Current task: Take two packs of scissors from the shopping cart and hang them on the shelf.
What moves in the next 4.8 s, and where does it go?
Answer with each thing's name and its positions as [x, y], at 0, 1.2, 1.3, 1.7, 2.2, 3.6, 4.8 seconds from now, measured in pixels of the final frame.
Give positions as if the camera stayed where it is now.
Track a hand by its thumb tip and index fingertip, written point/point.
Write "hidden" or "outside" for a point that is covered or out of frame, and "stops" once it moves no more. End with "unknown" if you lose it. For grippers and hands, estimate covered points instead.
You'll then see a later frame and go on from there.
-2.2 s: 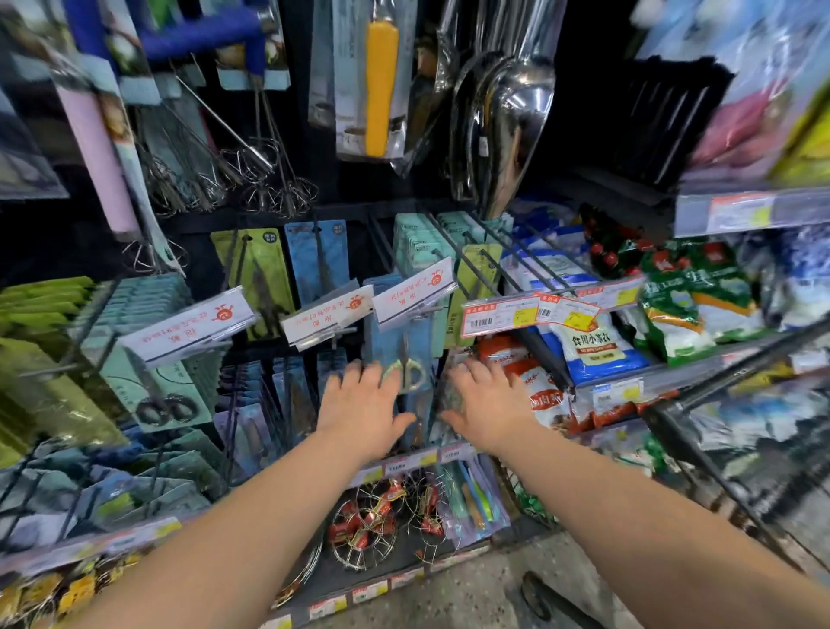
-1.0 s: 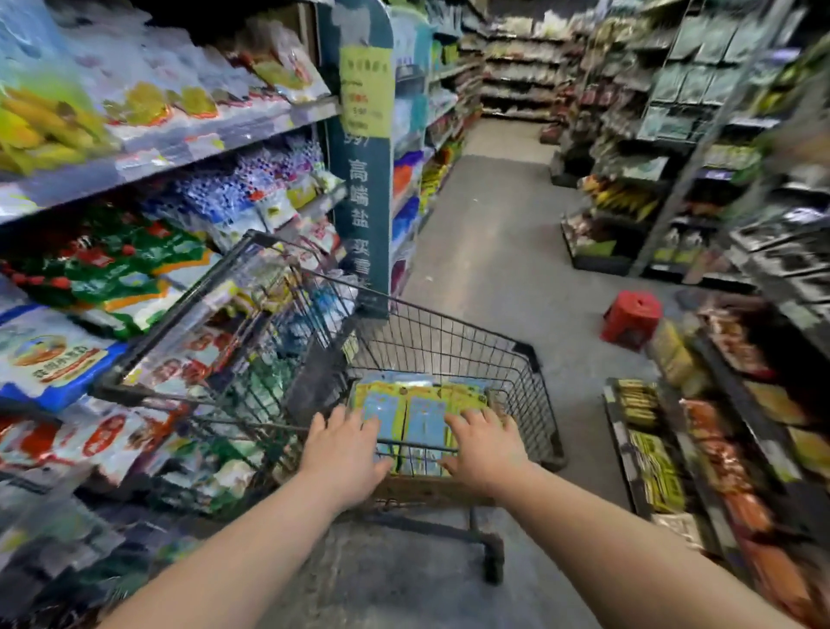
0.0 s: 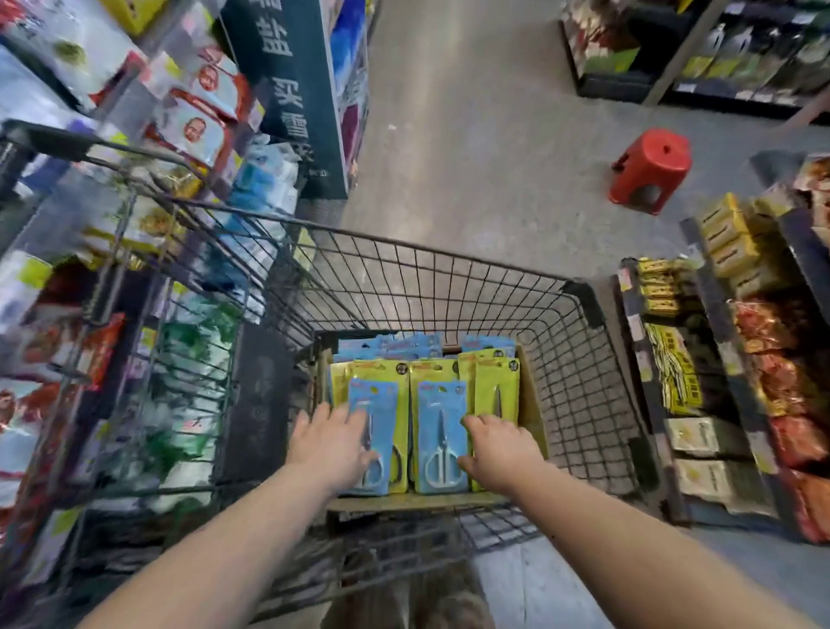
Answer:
blue pack of scissors: [372, 434] [368, 439] [371, 440] [369, 432] [327, 391] hidden hidden
blue pack of scissors: [442, 434] [428, 432] [425, 433] [428, 425] [403, 359] hidden hidden
left hand: [378, 444]/[360, 404] [360, 444]/[339, 437] [359, 444]/[346, 441] [358, 434]/[356, 431] [308, 388]/[314, 396] unknown
right hand: [456, 452]/[464, 417] [435, 440]/[466, 419] [433, 439]/[453, 428] [438, 424]/[443, 428] [413, 347]/[413, 350] unknown

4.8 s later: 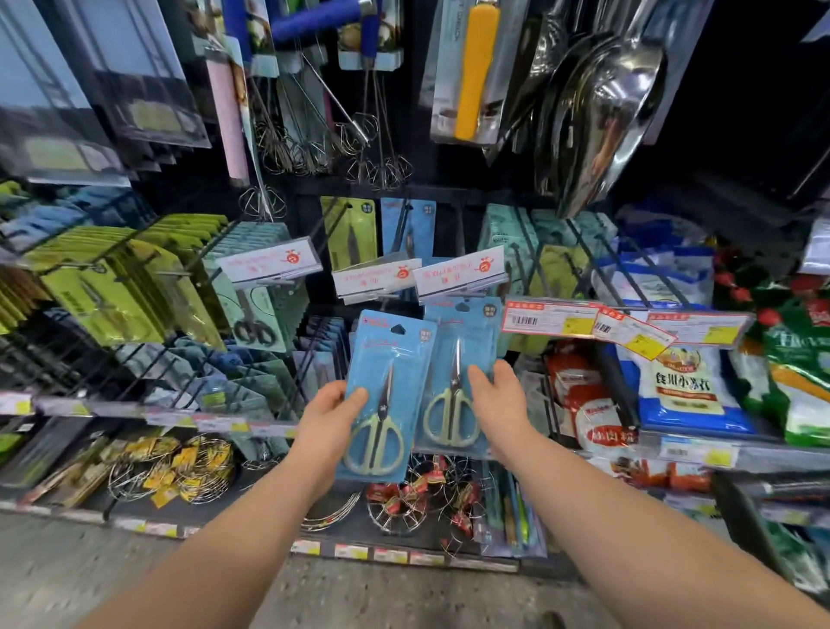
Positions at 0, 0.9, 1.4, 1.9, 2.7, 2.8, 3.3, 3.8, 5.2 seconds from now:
blue pack of scissors: [386, 396] [403, 387] [440, 378] [449, 370] [452, 334] [447, 331] [447, 331] [447, 331] hidden
blue pack of scissors: [459, 374] [467, 336] hidden hidden hidden hidden hidden hidden hidden
left hand: [363, 388]/[366, 394] [382, 386]/[387, 386] [417, 369]/[426, 374] [428, 360]/[437, 365] [427, 331]/[421, 330] [427, 338]/[412, 324] [462, 436]/[460, 372] outside/[680, 619] outside
right hand: [473, 366]/[481, 381] [463, 350]/[470, 349] [459, 372]/[456, 369] [470, 360]/[472, 370] [463, 336]/[483, 343] [468, 342]/[492, 340] [499, 454]/[535, 413] outside unknown

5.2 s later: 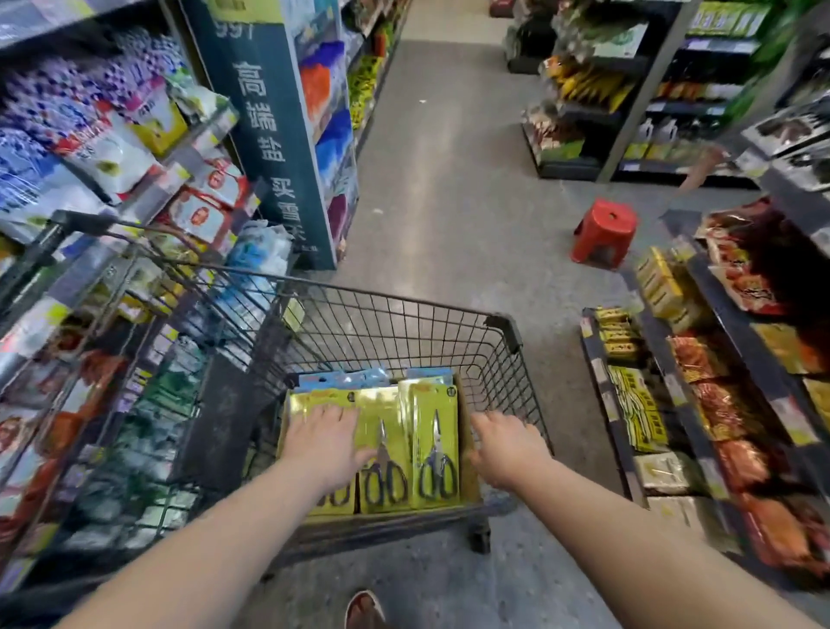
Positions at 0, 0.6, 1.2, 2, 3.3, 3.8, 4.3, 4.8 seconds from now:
yellow-green pack of scissors: [383, 447] [383, 447] [383, 447] [382, 435] [371, 419] [296, 379] [92, 464] hidden
yellow-green pack of scissors: [436, 441] [436, 441] [436, 438] [428, 428] [421, 410] [364, 351] [204, 384] outside
left hand: [380, 441]/[357, 398] [378, 442]/[359, 417] [377, 449]/[348, 439] [375, 444]/[350, 428] [360, 421]/[341, 424] [276, 391]/[281, 392] [63, 487]/[73, 478] unknown
right hand: [465, 448]/[471, 417] [433, 437]/[444, 419] [427, 449]/[460, 426] [430, 442]/[443, 433] [436, 419]/[438, 421] [377, 353]/[375, 351] [223, 370]/[228, 350] outside

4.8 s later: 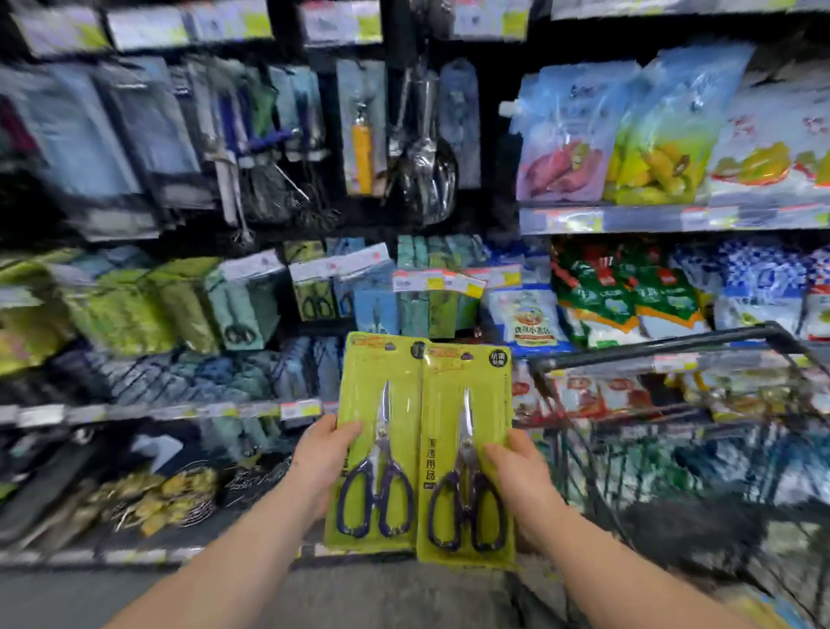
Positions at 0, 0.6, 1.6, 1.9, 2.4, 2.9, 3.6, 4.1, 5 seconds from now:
yellow-green pack of scissors: [380, 441] [189, 438] [197, 353] [201, 348] [219, 348] [249, 335] [261, 330] [279, 318] [248, 307]
yellow-green pack of scissors: [466, 454] [288, 425] [254, 334] [265, 333] [287, 309] [277, 264] [277, 264] [277, 264] hidden
left hand: [364, 420]/[369, 415] [174, 425]/[182, 420] [186, 350]/[189, 349] [194, 351]/[200, 350] [211, 358]/[217, 353] [246, 351]/[251, 345] [253, 329]/[259, 332] [265, 315]/[263, 319] [274, 372]/[284, 344]
right hand: [484, 445]/[491, 433] [313, 409]/[325, 398] [282, 339]/[283, 341] [288, 333]/[295, 337] [299, 322]/[312, 324] [272, 348]/[268, 344] [281, 331]/[289, 341] [294, 316]/[302, 319] [295, 387]/[323, 364]

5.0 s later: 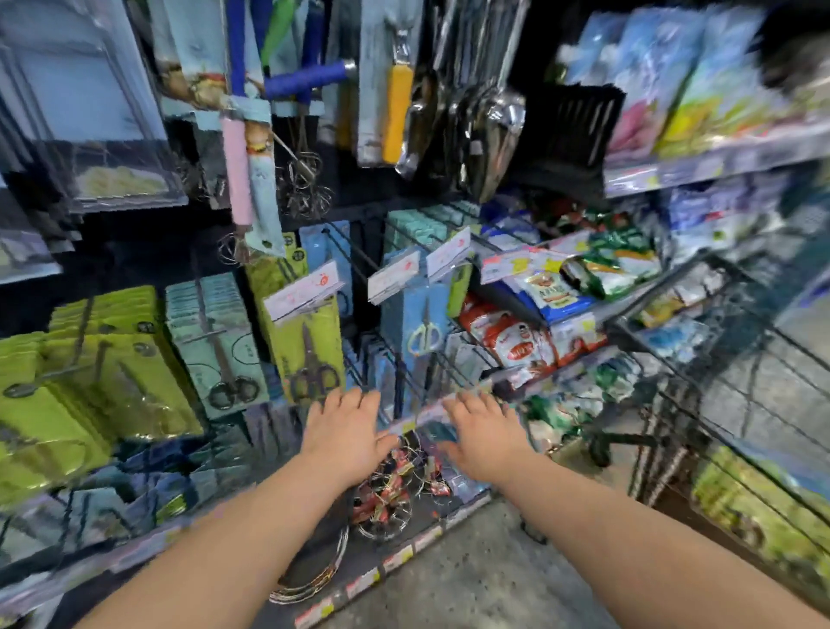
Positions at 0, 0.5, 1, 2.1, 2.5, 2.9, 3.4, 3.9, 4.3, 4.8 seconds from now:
yellow-green pack of scissors: hidden [822, 556] [822, 556] [822, 556] [822, 556] [822, 556] [818, 560] [815, 571] outside outside
left hand: [399, 427]/[375, 385] [691, 547]/[663, 474] outside outside outside/[826, 517] outside/[798, 521] [825, 547]/[789, 519] [821, 560]/[792, 548] outside/[793, 498] outside
right hand: [438, 436]/[446, 394] [772, 598]/[796, 555] outside outside outside outside outside outside outside outside

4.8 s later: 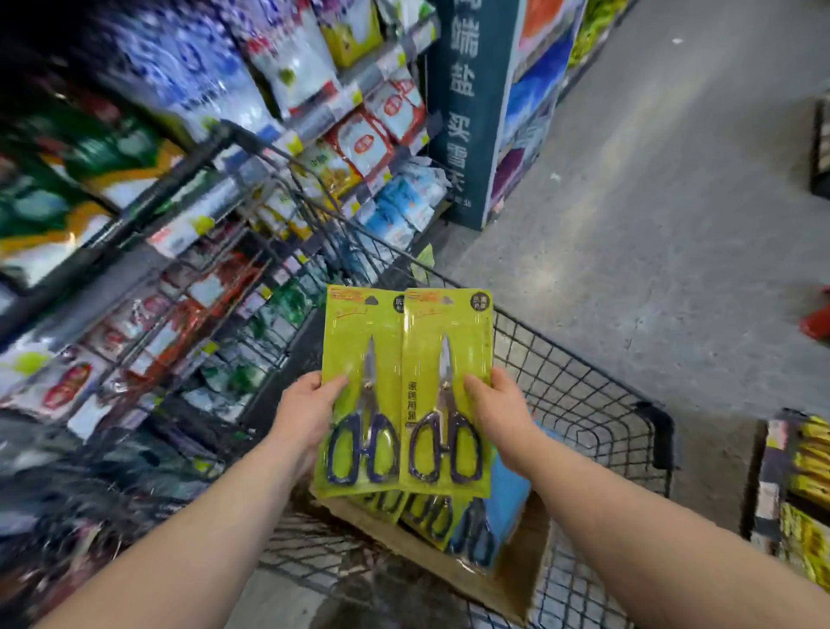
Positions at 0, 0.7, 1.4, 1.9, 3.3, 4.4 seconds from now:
yellow-green pack of scissors: [364, 390] outside hidden hidden outside outside
yellow-green pack of scissors: [446, 390] [31, 535] outside outside outside hidden
left hand: [346, 373]/[353, 381] outside unknown
right hand: [468, 378]/[465, 379] [14, 508]/[59, 465] unknown

